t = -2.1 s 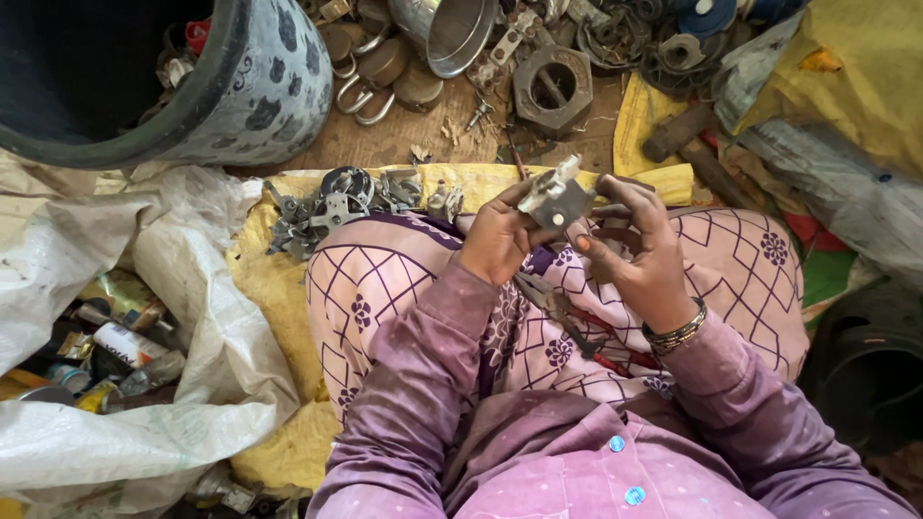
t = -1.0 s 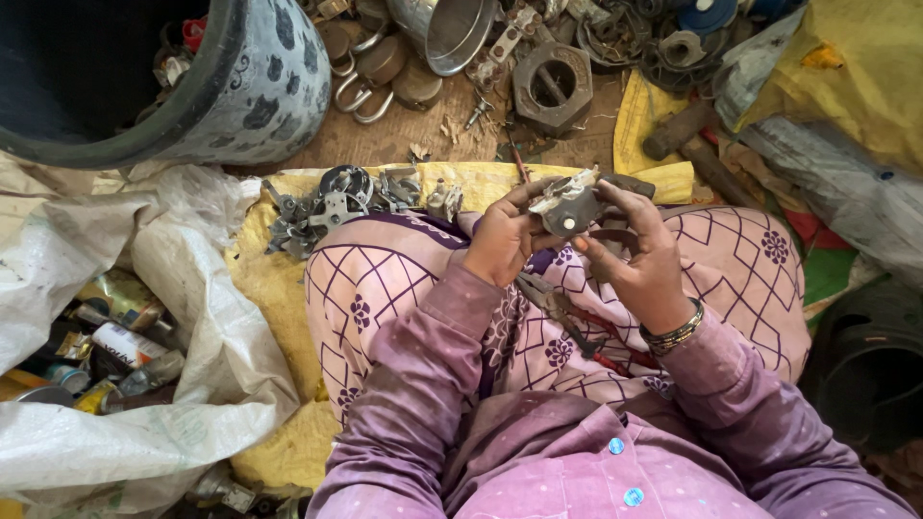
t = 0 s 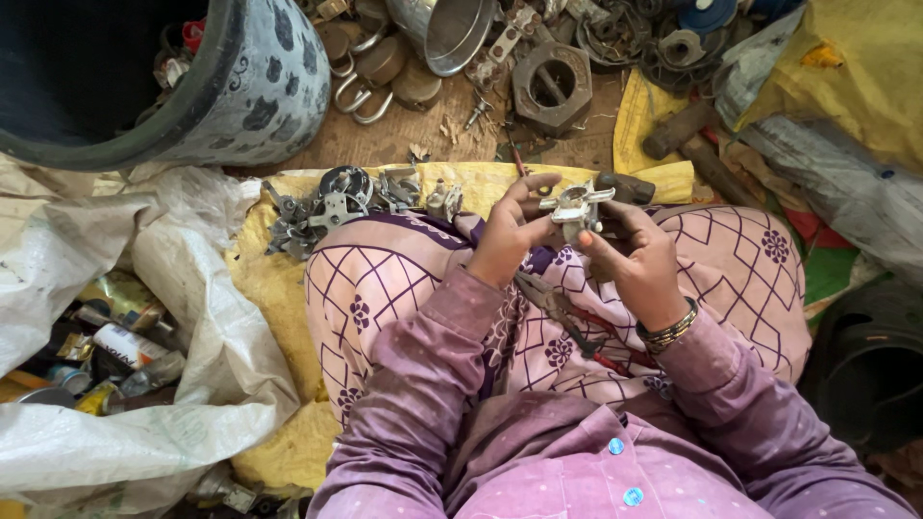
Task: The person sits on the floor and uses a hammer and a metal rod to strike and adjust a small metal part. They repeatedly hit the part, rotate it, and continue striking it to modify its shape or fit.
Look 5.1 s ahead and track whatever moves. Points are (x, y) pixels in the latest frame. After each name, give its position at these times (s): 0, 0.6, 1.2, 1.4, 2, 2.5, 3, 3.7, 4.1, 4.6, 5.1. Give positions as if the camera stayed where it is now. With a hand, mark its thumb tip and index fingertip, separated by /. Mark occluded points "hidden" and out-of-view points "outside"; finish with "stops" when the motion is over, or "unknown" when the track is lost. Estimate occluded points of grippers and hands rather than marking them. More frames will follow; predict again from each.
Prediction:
small grey and white metal part: (575, 208) (584, 208) (591, 213) (591, 213) (595, 204) (587, 199) (572, 193) (566, 152) (549, 57) (527, 64) (546, 65)
wooden-handled hammer: (616, 216) (616, 216) (616, 216) (616, 216) (616, 216) (616, 216) (616, 216) (632, 189) (639, 186) (642, 175) (644, 42)
left hand: (556, 217)/(557, 181) (568, 225)/(580, 182) (599, 246)/(578, 189) (598, 244)/(577, 189) (595, 234)/(578, 179) (596, 231)/(577, 174) (592, 220)/(567, 175) (586, 181)/(551, 134) (577, 71)/(538, 51) (546, 69)/(516, 56) (556, 77)/(533, 67)
right hand: (584, 235)/(593, 206) (604, 223)/(597, 203) (644, 197)/(595, 219) (644, 197)/(594, 218) (649, 191)/(599, 218) (635, 205)/(618, 184) (650, 192)/(647, 165) (646, 161)/(626, 164) (636, 167)/(623, 158) (635, 153)/(628, 159) (621, 88)/(665, 11)

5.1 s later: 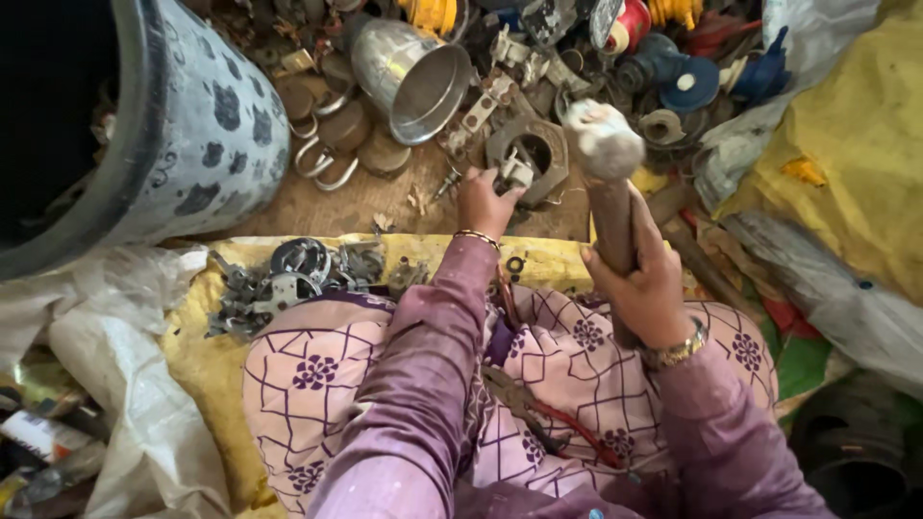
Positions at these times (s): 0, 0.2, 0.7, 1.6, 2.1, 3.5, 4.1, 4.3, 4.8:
small grey and white metal part: (513, 173) (499, 176) (515, 192) (507, 181) (502, 180) stops
wooden-handled hammer: (611, 209) (593, 202) (597, 216) (599, 209) (589, 195) (530, 207) (526, 188) (545, 175) (533, 185)
left hand: (523, 187)/(499, 174) (508, 178)/(487, 190) (505, 188)/(495, 171) (520, 198)/(496, 167) (518, 192)/(491, 158) (507, 197)/(488, 160) (511, 199)/(488, 164) (518, 198)/(487, 163) (519, 202)/(488, 159)
right hand: (586, 252)/(635, 183) (571, 245)/(615, 190) (580, 255)/(614, 203) (584, 245)/(620, 186) (577, 221)/(604, 171) (528, 237)/(541, 184) (523, 223)/(535, 175) (539, 213)/(557, 162) (530, 225)/(547, 177)

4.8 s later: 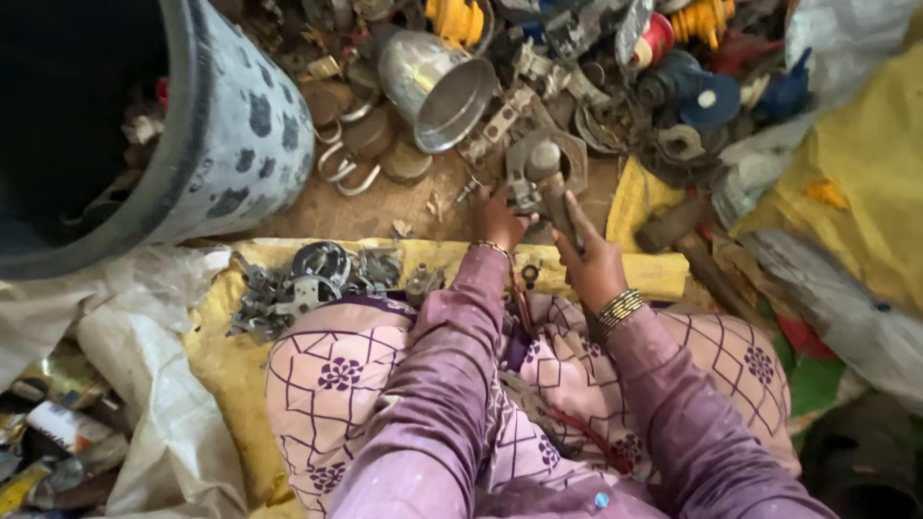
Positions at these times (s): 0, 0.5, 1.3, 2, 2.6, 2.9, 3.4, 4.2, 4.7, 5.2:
wooden-handled hammer: (558, 202) (547, 211) (577, 209) (574, 206) (587, 198) (585, 198) (641, 187) (656, 192) (581, 198) (570, 207)
left hand: (540, 216)/(511, 172) (549, 215)/(496, 166) (547, 230)/(483, 168) stops
right hand: (554, 240)/(572, 194) (547, 244)/(563, 198) (570, 241)/(593, 195) (571, 246)/(593, 197) (577, 237)/(603, 188) (571, 243)/(596, 198) (612, 236)/(649, 184) (603, 247)/(628, 209) (571, 255)/(599, 201) (564, 239)/(583, 197)

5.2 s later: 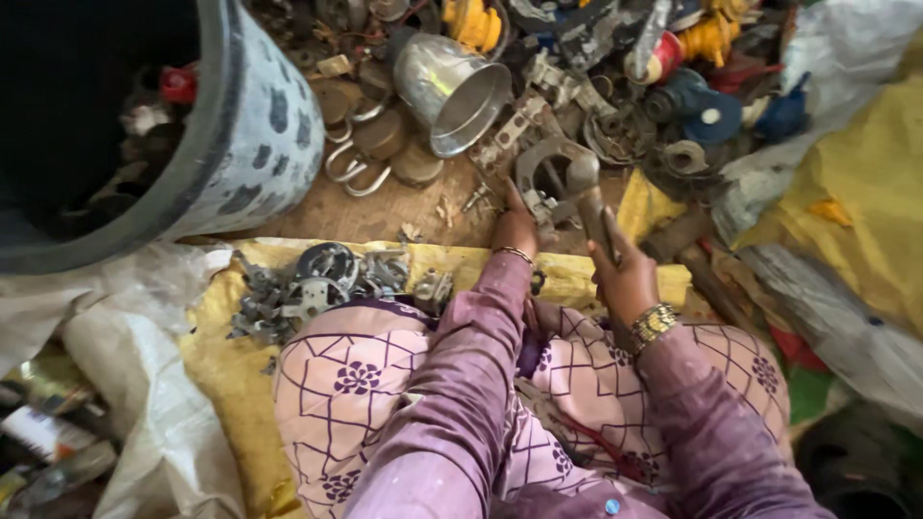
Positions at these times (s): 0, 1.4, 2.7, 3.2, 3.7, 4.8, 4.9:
wooden-handled hammer: (594, 216) (554, 210) (655, 226) (630, 229) (607, 228) (585, 215) (599, 214)
left hand: (545, 229)/(499, 174) (546, 235)/(502, 179) (572, 216)/(522, 176) (563, 220)/(518, 175) (550, 218)/(527, 185) (541, 217)/(531, 211) (545, 223)/(537, 212)
right hand: (587, 247)/(607, 207) (554, 241)/(570, 201) (651, 247)/(662, 216) (629, 259)/(637, 228) (608, 260)/(622, 226) (590, 242)/(604, 208) (605, 248)/(619, 212)

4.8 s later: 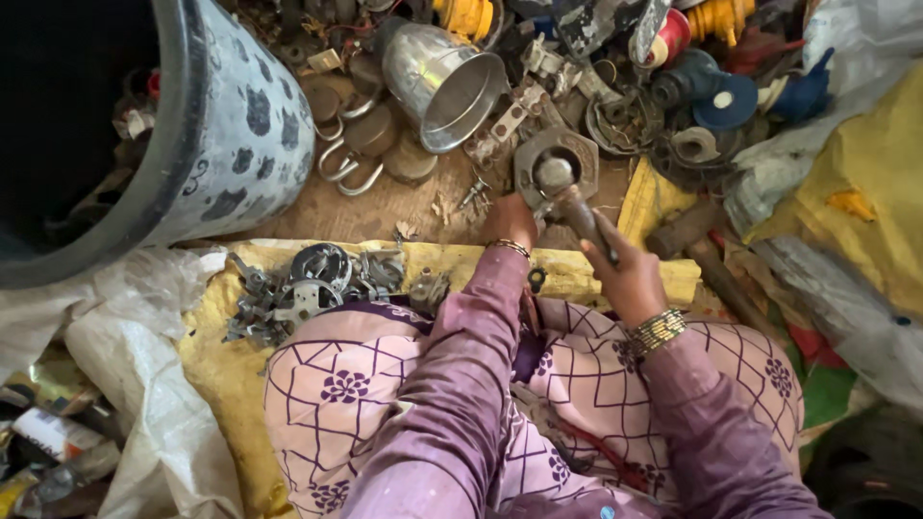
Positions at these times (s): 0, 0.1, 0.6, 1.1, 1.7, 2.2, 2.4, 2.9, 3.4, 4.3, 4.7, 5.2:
small grey and white metal part: (542, 211) (539, 206) (535, 206) (538, 209) (539, 209) (541, 205) (529, 209) (556, 180) (605, 318) (564, 476) (398, 349) (419, 323)
wooden-handled hammer: (577, 215) (592, 213) (565, 214) (567, 218) (574, 212) (655, 193) (574, 217) (662, 249) (620, 339) (509, 486) stops
left hand: (536, 214)/(526, 208) (541, 221)/(532, 209) (534, 209)/(529, 205) (529, 217)/(523, 211) (527, 212)/(525, 211) (537, 220)/(531, 209) (516, 218)/(515, 216) (566, 195)/(549, 153) (622, 331)/(622, 272) (469, 432)/(511, 380) (331, 322)/(399, 313) (365, 294)/(401, 290)
right hand: (582, 243)/(597, 207) (597, 250)/(614, 211) (568, 243)/(584, 206) (571, 246)/(590, 211) (574, 236)/(584, 214) (627, 231)/(649, 189) (581, 249)/(593, 223) (655, 278)/(651, 263) (617, 363)/(641, 341) outside/(598, 497) (504, 325)/(511, 313) (495, 323)/(508, 313)

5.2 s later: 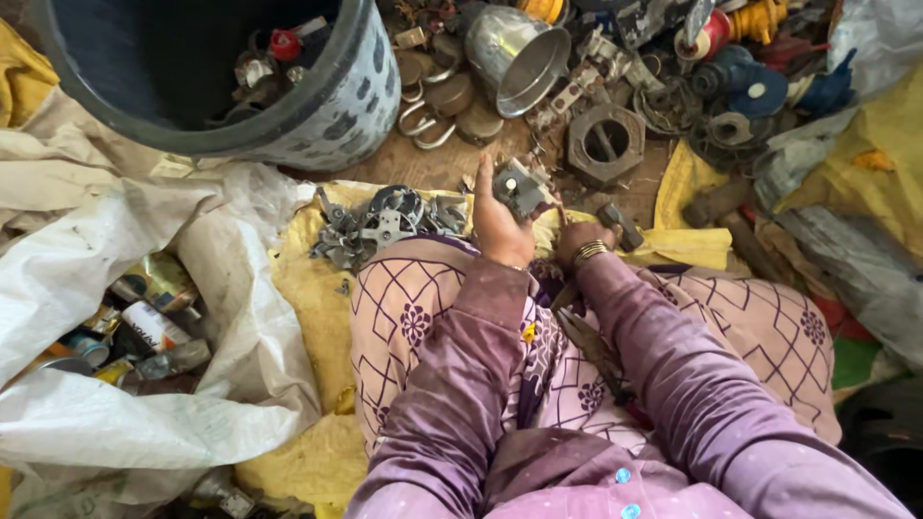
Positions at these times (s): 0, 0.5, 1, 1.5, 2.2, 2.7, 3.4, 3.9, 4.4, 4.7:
small grey and white metal part: (521, 189) (532, 203) (540, 201) (534, 205) (584, 236) (589, 239) (591, 239) (590, 245) (567, 239) (556, 237)
red-handled screwdriver: (561, 216) (561, 216) (549, 248) (633, 239) (640, 351) (643, 345) (640, 343) (650, 356) (637, 346) (635, 344)
left hand: (482, 160)/(510, 161) (510, 174)/(520, 179) (519, 169)/(529, 168) (508, 171)/(521, 169) (560, 179)/(594, 219) (548, 186)/(600, 224) (557, 188)/(601, 225) (553, 205)/(601, 228) (525, 206)/(572, 219) (502, 201)/(558, 213)
right hand: (558, 240)/(567, 236) (598, 230)/(601, 222) (527, 239)/(554, 208) (650, 258)/(630, 231) (696, 414)/(667, 387) (697, 408)/(676, 378) (695, 401)/(672, 372) (703, 395)/(662, 371) (672, 398)/(652, 353) (677, 394)/(643, 358)

